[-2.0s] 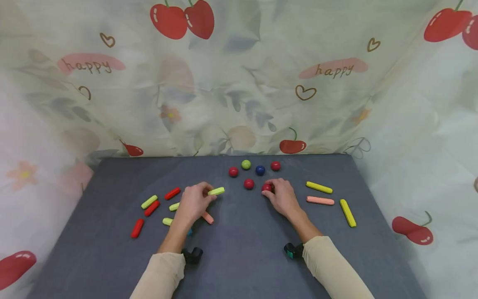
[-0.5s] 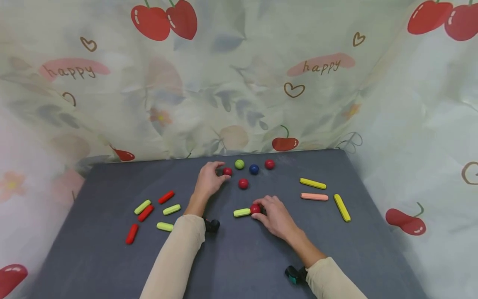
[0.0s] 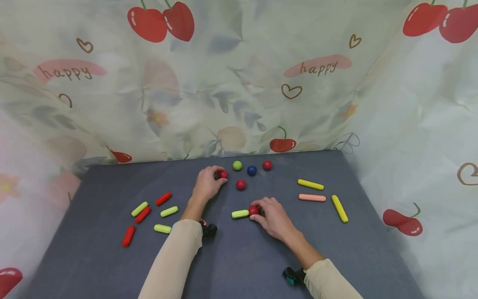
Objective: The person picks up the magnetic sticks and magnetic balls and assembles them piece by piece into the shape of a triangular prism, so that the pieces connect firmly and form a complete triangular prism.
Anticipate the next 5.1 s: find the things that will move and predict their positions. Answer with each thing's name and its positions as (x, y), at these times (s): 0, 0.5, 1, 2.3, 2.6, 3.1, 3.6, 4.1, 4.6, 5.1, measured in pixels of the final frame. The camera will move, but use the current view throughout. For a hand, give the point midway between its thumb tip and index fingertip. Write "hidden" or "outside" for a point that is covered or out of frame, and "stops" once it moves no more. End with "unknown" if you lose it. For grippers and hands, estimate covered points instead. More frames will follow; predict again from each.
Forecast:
short lime green magnetic stick: (240, 213) (240, 213) (240, 213) (239, 216) (239, 217) (238, 218) (239, 218) (240, 219) (230, 213) (226, 202)
red magnetic ball: (254, 211) (254, 211) (254, 211) (252, 215) (253, 215) (253, 217) (253, 217) (254, 219) (231, 226) (220, 214)
red magnetic ball: (223, 174) (222, 206) (226, 214) (225, 219) (226, 219) (225, 218) (225, 219) (226, 217) (228, 201) (231, 191)
red magnetic ball: (241, 184) (241, 184) (241, 184) (241, 184) (241, 184) (241, 184) (241, 189) (237, 192) (254, 205) (252, 205)
short pink magnetic stick: (195, 219) (195, 219) (195, 219) (223, 200) (229, 202) (228, 206) (228, 206) (231, 205) (240, 204) (241, 199)
left hand: (226, 174) (224, 204) (229, 213) (225, 198) (230, 201) (229, 212) (230, 213) (230, 211) (233, 216) (208, 201)
right hand: (251, 209) (251, 210) (251, 210) (250, 213) (249, 213) (244, 195) (239, 188) (237, 189) (250, 204) (250, 205)

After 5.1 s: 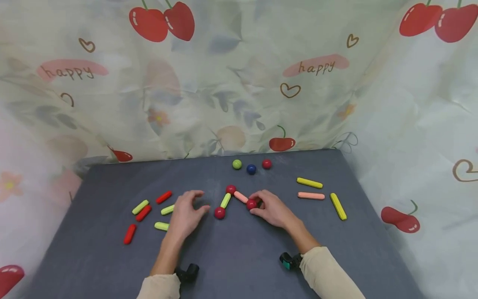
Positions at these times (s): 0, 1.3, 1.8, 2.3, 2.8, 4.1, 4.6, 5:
short lime green magnetic stick: (168, 210) (238, 207) (238, 207) (236, 209) stops
short red magnetic stick: (164, 197) (164, 197) (164, 197) (164, 197) (166, 195) (221, 206) stops
left hand: (208, 199) (239, 207) (228, 205) (224, 209) (176, 191) (225, 205) stops
right hand: (250, 203) (249, 203) (249, 203) (247, 205) (248, 205) (247, 205) (249, 170) (243, 176)

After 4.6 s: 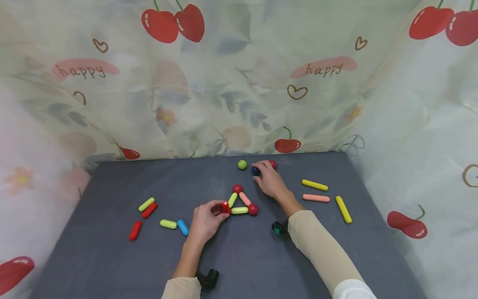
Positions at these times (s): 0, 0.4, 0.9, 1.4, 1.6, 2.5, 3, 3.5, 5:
short lime green magnetic stick: (232, 199) (233, 199) (233, 197) (237, 197) (240, 197) (247, 196) (245, 196) (241, 195) (239, 196)
red magnetic ball: (226, 212) (227, 211) (226, 211) (225, 202) (227, 195) (239, 188) (238, 187) (234, 188) (230, 188)
red magnetic ball: (238, 189) (238, 189) (243, 191) (249, 193) (253, 198) (256, 205) (254, 204) (252, 204) (249, 205)
red magnetic ball: (253, 209) (253, 210) (249, 213) (246, 217) (238, 218) (230, 211) (228, 211) (226, 210) (224, 212)
short pink magnetic stick: (245, 199) (244, 199) (246, 201) (247, 204) (245, 208) (244, 208) (241, 207) (238, 208) (236, 208)
short lime green magnetic stick: (239, 210) (239, 210) (235, 211) (235, 208) (232, 206) (235, 199) (233, 198) (230, 199) (227, 199)
short red magnetic stick: (226, 207) (226, 205) (225, 207) (224, 198) (227, 191) (239, 183) (238, 182) (233, 183) (229, 183)
dark blue magnetic ball: (255, 171) (253, 176) (225, 199) (224, 190) (226, 183) (239, 175) (237, 174) (231, 175) (228, 175)
short light blue magnetic stick: (183, 228) (183, 228) (183, 228) (183, 228) (183, 228) (183, 224) (211, 203) (223, 205) (221, 206)
left hand: (229, 207) (228, 206) (227, 206) (225, 204) (234, 210) (191, 218) (216, 201) (229, 204) (226, 207)
right hand: (254, 171) (248, 177) (225, 196) (245, 192) (249, 197) (252, 203) (249, 203) (246, 203) (240, 172)

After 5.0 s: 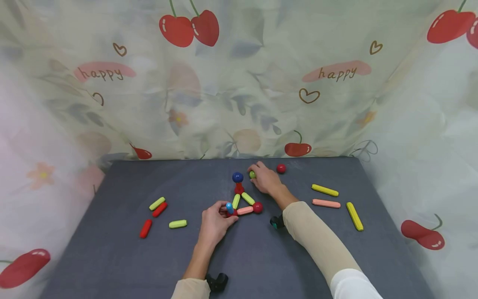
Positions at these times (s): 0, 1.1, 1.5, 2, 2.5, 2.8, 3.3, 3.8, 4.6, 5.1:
short lime green magnetic stick: (248, 199) (248, 198) (248, 198) (247, 193) (241, 191) stops
red magnetic ball: (239, 190) (239, 190) (239, 190) (234, 192) (230, 193) (232, 201) stops
red magnetic ball: (258, 208) (257, 206) (257, 205) (259, 194) (253, 187) (242, 183) stops
red magnetic ball: (232, 213) (233, 213) (233, 213) (245, 215) (251, 211) (258, 201) stops
short pink magnetic stick: (245, 210) (244, 210) (244, 210) (253, 202) (251, 195) (250, 191) stops
short lime green magnetic stick: (236, 201) (237, 200) (237, 200) (238, 201) (240, 203) (245, 202) stops
short red magnetic stick: (238, 185) (238, 185) (238, 185) (233, 187) (229, 190) (232, 199) stops
dark blue magnetic ball: (238, 177) (238, 177) (237, 177) (232, 179) (228, 183) (231, 191) stops
short light blue magnetic stick: (230, 208) (230, 209) (231, 210) (245, 211) (252, 207) (259, 195) (260, 195) (260, 195) (260, 195) hidden
lime green magnetic ball: (252, 174) (228, 201) (228, 201) (244, 202) (253, 198) (260, 187) (261, 186) (261, 186) stops
long pink magnetic stick: (326, 203) (326, 203) (326, 203) (326, 203) (326, 203) (326, 203) (326, 203) (303, 190) (258, 164) (244, 183)
left hand: (235, 208) (235, 209) (235, 210) (228, 192) (234, 192) (235, 199) stops
right hand: (249, 174) (228, 199) (250, 199) (253, 206) (252, 208) (259, 199) (289, 192) (309, 198) (257, 168) (242, 184)

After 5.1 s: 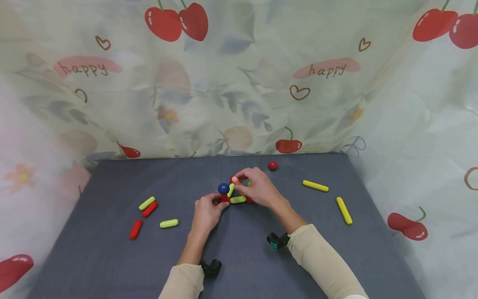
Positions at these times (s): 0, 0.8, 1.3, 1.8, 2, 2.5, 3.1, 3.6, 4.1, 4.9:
short lime green magnetic stick: (231, 190) (232, 189) (231, 188) (231, 188) (231, 188) (231, 189) (230, 193) (231, 191) (232, 190) (250, 193)
red magnetic ball: (225, 199) (225, 200) (225, 199) (225, 202) (225, 202) (225, 202) (225, 201) (227, 202) (226, 197) (247, 182)
red magnetic ball: (235, 181) (235, 180) (235, 179) (235, 179) (235, 180) (235, 180) (235, 180) (235, 179) (242, 178) (253, 204)
red magnetic ball: (250, 200) hidden hidden hidden hidden hidden hidden hidden hidden (229, 198)
short pink magnetic stick: (242, 188) (241, 187) (242, 187) (242, 187) (242, 187) (242, 187) (242, 187) hidden hidden (241, 201)
short lime green magnetic stick: (238, 199) (237, 200) (238, 199) (238, 199) (238, 200) (238, 200) (238, 199) (238, 199) (237, 198) (239, 190)
short red magnetic stick: (225, 196) (225, 196) (225, 195) (225, 195) (224, 196) (224, 195) hidden hidden (225, 190) (248, 177)
dark blue magnetic ball: (224, 189) (224, 189) (223, 187) (223, 186) (223, 187) (223, 187) (224, 184) (225, 185) (224, 181) (248, 169)
short light blue magnetic stick: hidden hidden (251, 192) (251, 192) (251, 193) (251, 193) (251, 193) (251, 192) (250, 195) (228, 192)
lime green magnetic ball: (249, 184) (249, 185) (252, 184) (252, 184) (251, 185) (252, 184) (251, 184) (252, 184) (252, 186) (226, 183)
long pink magnetic stick: (236, 181) (238, 193) (239, 192) (239, 192) (239, 192) (239, 192) (240, 193) (241, 193) (239, 193) (238, 185)
short lime green magnetic stick: (146, 203) (146, 203) (146, 203) (146, 203) (149, 201) (185, 173) (237, 180) (239, 185) (238, 184) (238, 176)
left hand: (227, 197) (227, 196) (224, 195) (154, 191) (150, 198) (188, 172) (237, 176) (235, 181) (229, 199) (228, 194)
right hand: (234, 181) (236, 187) (247, 196) (246, 196) (247, 195) (247, 196) (246, 195) (247, 196) (247, 199) (253, 195)

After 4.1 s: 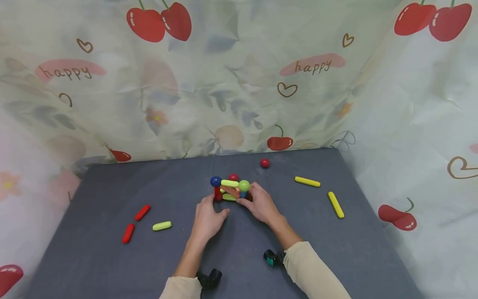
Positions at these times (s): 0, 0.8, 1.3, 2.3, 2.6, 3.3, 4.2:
short lime green magnetic stick: (224, 189) (242, 192) (238, 195) (234, 193) (234, 194) (235, 193) hidden
red magnetic ball: (218, 197) (239, 181) (242, 184) (241, 183) (241, 184) (241, 185) hidden
red magnetic ball: (234, 178) (245, 203) (235, 208) (227, 204) stops
red magnetic ball: hidden (222, 198) (217, 190) (215, 185) (215, 185) hidden hidden
red magnetic ball: (264, 163) (264, 163) (264, 163) (264, 163) (264, 163) (264, 168) (234, 192)
short pink magnetic stick: hidden (233, 200) (225, 198) (219, 190) (220, 191) (221, 193) (223, 196)
short lime green magnetic stick: (229, 198) (232, 189) (230, 188) stops
short red magnetic stick: (217, 190) (240, 176) stops
dark blue magnetic ball: (216, 181) (240, 168) stops
short light blue magnetic stick: (243, 194) (220, 192) (216, 184) (215, 177) stops
lime green magnetic ball: (244, 185) (218, 183) (215, 175) (214, 167) (214, 167) (213, 169) (214, 171)
long pink magnetic stick: (231, 192) (230, 184) (229, 182) stops
short lime green magnetic stick: (230, 184) (230, 175) (229, 173) stops
short lime green magnetic stick: (162, 226) (162, 226) (162, 226) (227, 197) (227, 198) (227, 199) (231, 201)
left hand: (222, 199) (221, 194) (200, 197) (229, 195) (224, 193) (218, 177) (217, 180)
right hand: (239, 198) (246, 194) (242, 183) (241, 182) (243, 181) (261, 169) (233, 192)

